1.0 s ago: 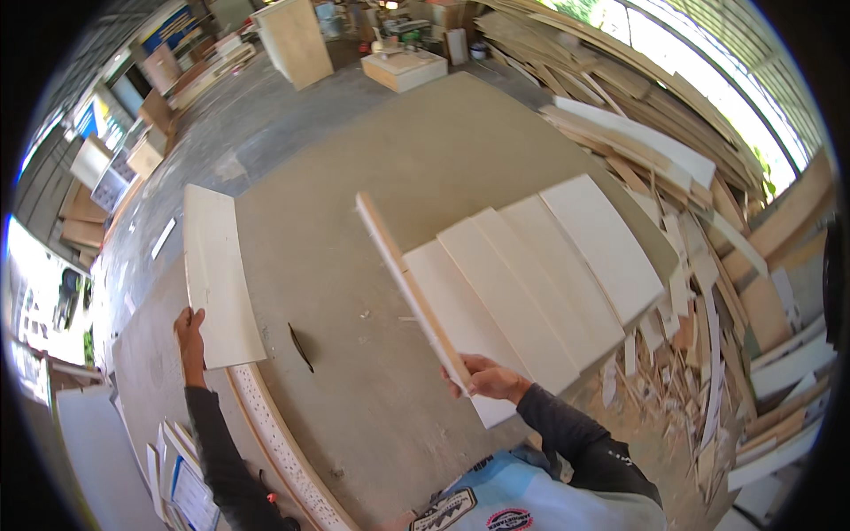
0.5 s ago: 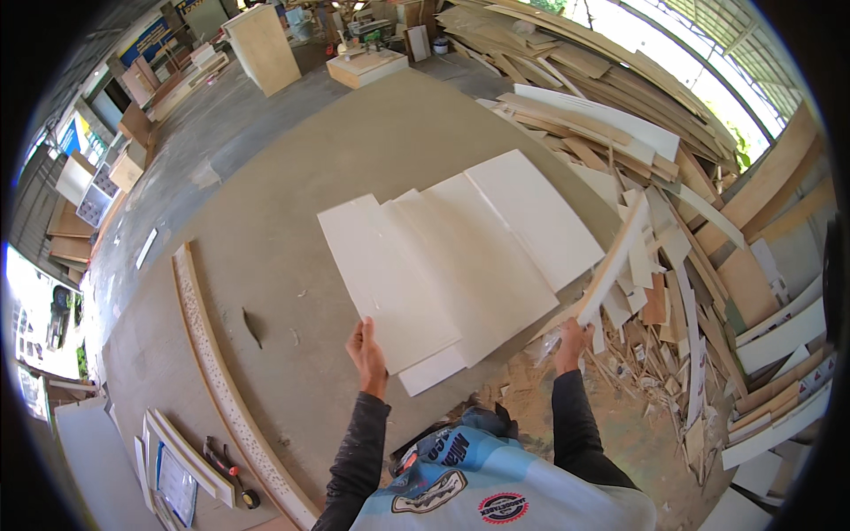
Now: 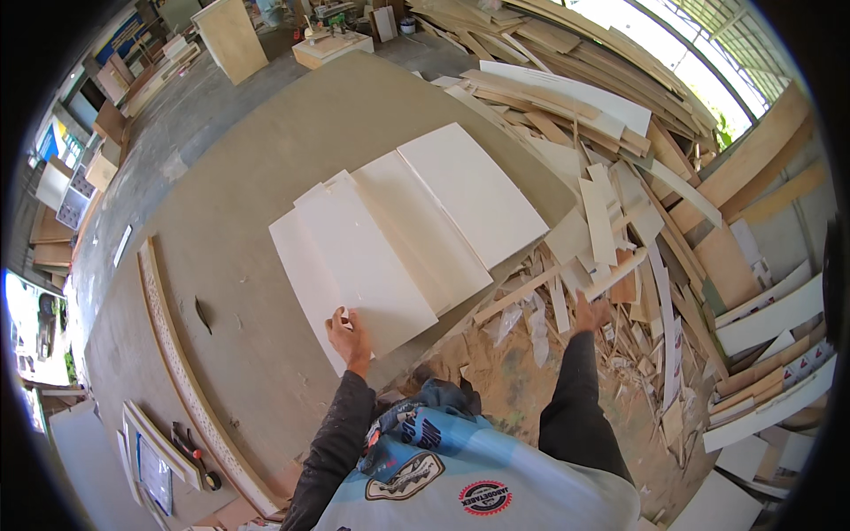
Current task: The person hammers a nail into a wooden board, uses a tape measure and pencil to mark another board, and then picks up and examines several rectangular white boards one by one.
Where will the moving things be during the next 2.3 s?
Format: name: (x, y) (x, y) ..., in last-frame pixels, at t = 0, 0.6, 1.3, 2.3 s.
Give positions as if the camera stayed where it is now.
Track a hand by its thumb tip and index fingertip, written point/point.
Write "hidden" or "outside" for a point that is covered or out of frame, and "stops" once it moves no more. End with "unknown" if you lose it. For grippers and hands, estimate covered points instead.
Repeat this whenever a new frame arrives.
narrow wooden offcut strip: (615, 275) (592, 293) hidden hidden
wide white rectangular board: (474, 190) (464, 193) (494, 209) (410, 232)
left hand: (349, 313)/(342, 311) (328, 359)/(323, 353) (355, 309)/(357, 297) (352, 287)/(347, 280)
right hand: (581, 292)/(596, 295) (499, 238)/(541, 223) (544, 249)/(540, 235) (473, 298)/(472, 295)

